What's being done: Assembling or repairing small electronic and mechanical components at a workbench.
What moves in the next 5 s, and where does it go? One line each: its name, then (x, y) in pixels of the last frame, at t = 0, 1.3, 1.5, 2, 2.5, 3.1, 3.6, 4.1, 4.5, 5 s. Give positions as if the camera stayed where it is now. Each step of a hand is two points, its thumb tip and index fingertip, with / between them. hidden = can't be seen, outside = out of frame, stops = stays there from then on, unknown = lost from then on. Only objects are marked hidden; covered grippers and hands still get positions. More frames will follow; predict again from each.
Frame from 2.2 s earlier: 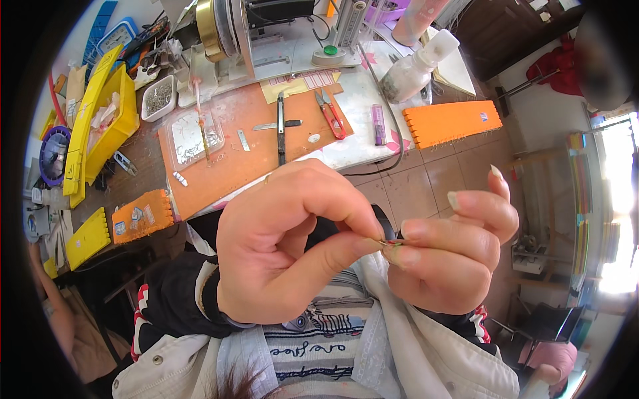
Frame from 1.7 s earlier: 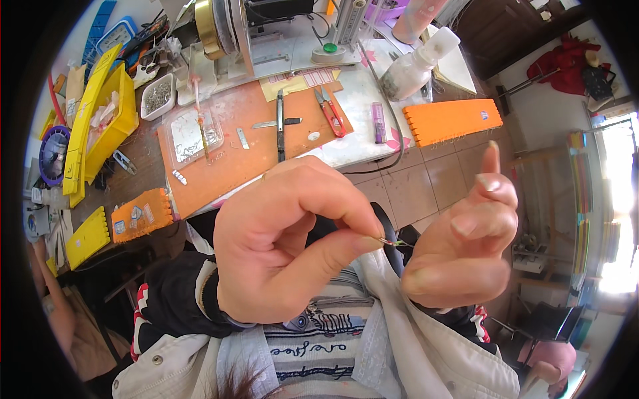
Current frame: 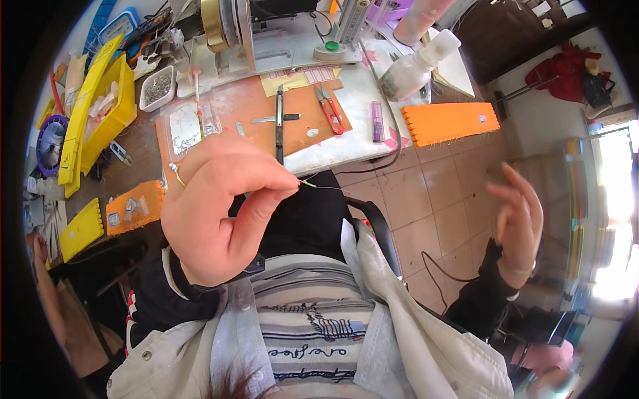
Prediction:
fishing hook with green-wrapped line: (306, 184) (291, 261) (302, 277) (309, 281) (311, 278) (310, 263) (317, 259) (309, 262) (321, 227) (338, 241)
red thread snips: (329, 110) (406, 267) (401, 289) (399, 277) (395, 275) (394, 269) (413, 263) (370, 128) (349, 78) (349, 78)
left hand: (282, 177)/(287, 178) (271, 268)/(264, 279) (285, 284)/(282, 299) (334, 301)/(295, 303) (319, 287)/(295, 296) (308, 273)/(293, 281) (284, 265)/(290, 277) (292, 271)/(293, 286) (294, 230)/(293, 230) (304, 243)/(308, 243)
right hand: (523, 204)/(508, 173) (381, 330)/(415, 225) (369, 340)/(422, 240) (368, 336)/(402, 249) (354, 325)/(402, 239) (354, 306)/(407, 238) (356, 297)/(418, 237) (468, 118)/(458, 95) (384, 128)/(383, 104) (337, 252)/(338, 237)

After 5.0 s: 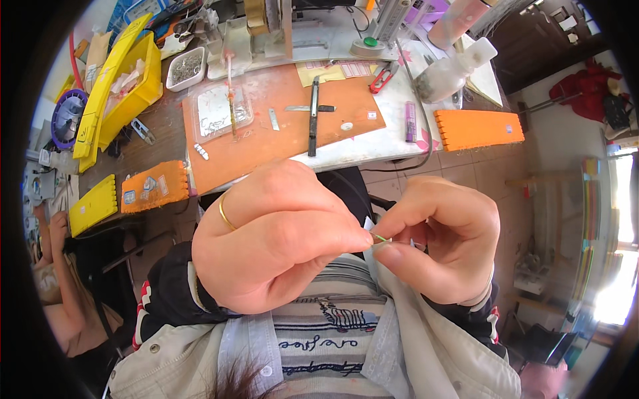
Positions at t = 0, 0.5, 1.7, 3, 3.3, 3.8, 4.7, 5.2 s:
fishing hook with green-wrapped line: (380, 239) (415, 218) (369, 240) hidden hidden hidden hidden hidden
left hand: (345, 238)/(355, 239) (359, 252)/(346, 197) (361, 224)/(339, 171) (429, 144)/(432, 131) (451, 155)/(466, 136) (438, 164)/(456, 140) stops
right hand: (375, 250)/(379, 235) (408, 226)/(420, 219) (363, 265)/(363, 250) (594, 279)/(589, 275) (546, 203)/(542, 201) (487, 148)/(483, 149) (513, 157)/(513, 157) (505, 145)/(506, 149)

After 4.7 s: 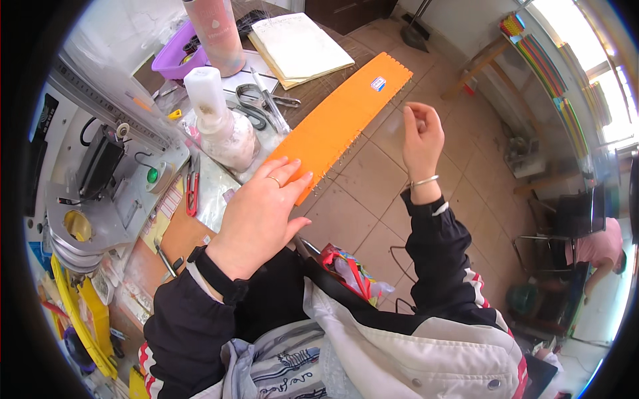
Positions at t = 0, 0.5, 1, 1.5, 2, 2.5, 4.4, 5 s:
left hand: (301, 220)/(308, 176) (302, 220)/(307, 176) (303, 219)/(311, 175) (311, 219)/(312, 175) (316, 223)/(300, 161) (105, 338)/(110, 329) (196, 318)/(205, 309) (167, 306)/(160, 270)
right hand: (409, 108)/(411, 107) (390, 102)/(397, 105) (390, 103)/(398, 106) (418, 90)/(414, 97) unknown

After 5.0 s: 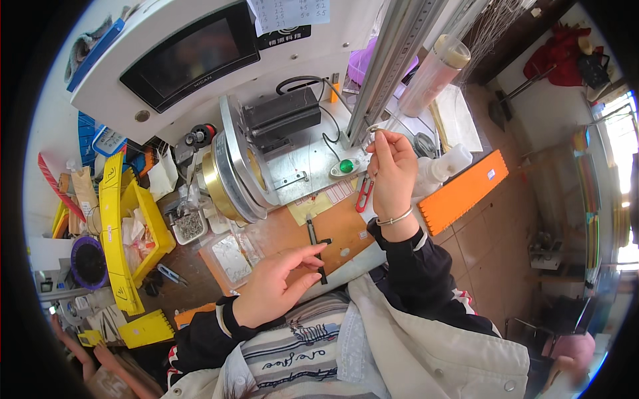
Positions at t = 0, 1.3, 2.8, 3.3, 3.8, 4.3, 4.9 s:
left hand: (314, 277)/(323, 245) (340, 201)/(353, 210) (222, 193)/(207, 152) (183, 206)/(178, 180) (227, 272)/(222, 265) (234, 272)/(231, 268) (219, 272)/(213, 260)
right hand: (379, 133)/(376, 134) (372, 270)/(367, 268) (256, 170)/(247, 169) (284, 162)/(277, 149) (300, 239)/(294, 233) (284, 261)/(278, 253) (242, 269)/(237, 261)

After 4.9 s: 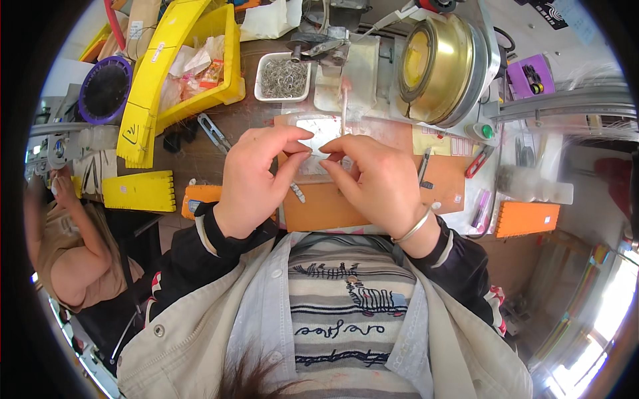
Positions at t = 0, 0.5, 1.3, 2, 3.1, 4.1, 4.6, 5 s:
small bare metal hook: (313, 152) (313, 153) (326, 158) (291, 86) (333, 30) hidden hidden hidden
left hand: (298, 154)/(304, 135) (300, 153)/(308, 135) (308, 163)/(312, 145) (267, 92)/(265, 74) (321, 33)/(323, 17) (340, 43)/(342, 34) (336, 44)/(344, 37) (288, 78)/(286, 32)
right hand: (333, 164)/(330, 152) (324, 161)/(325, 154) (332, 168)/(333, 161) (358, 124)/(348, 106) (369, 55)/(366, 56) (359, 56)/(350, 58) (351, 54)/(354, 59) (353, 54)/(359, 58)

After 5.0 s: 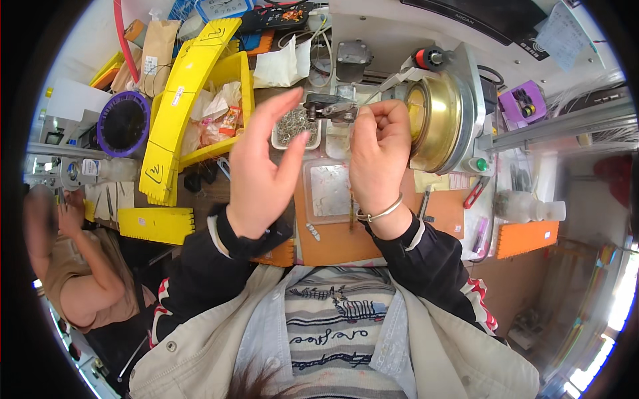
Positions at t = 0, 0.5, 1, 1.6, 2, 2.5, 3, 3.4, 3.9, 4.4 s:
left hand: (303, 135)/(300, 93) (325, 155)/(297, 100) (304, 152)/(305, 131) (380, 142)/(378, 126) (316, 105)/(314, 106) (295, 106)/(293, 110) (302, 122)/(301, 117) (352, 101)/(368, 86) (338, 173)/(357, 163) (345, 91)/(364, 78)
right hand: (358, 108)/(363, 112) (358, 110)/(361, 113) (374, 123)/(359, 126) (337, 162)/(331, 148) (355, 149)/(353, 145) (361, 148)/(359, 154) (366, 143)/(359, 147) (372, 101)/(365, 101) (369, 125)/(353, 129) (370, 105)/(359, 112)

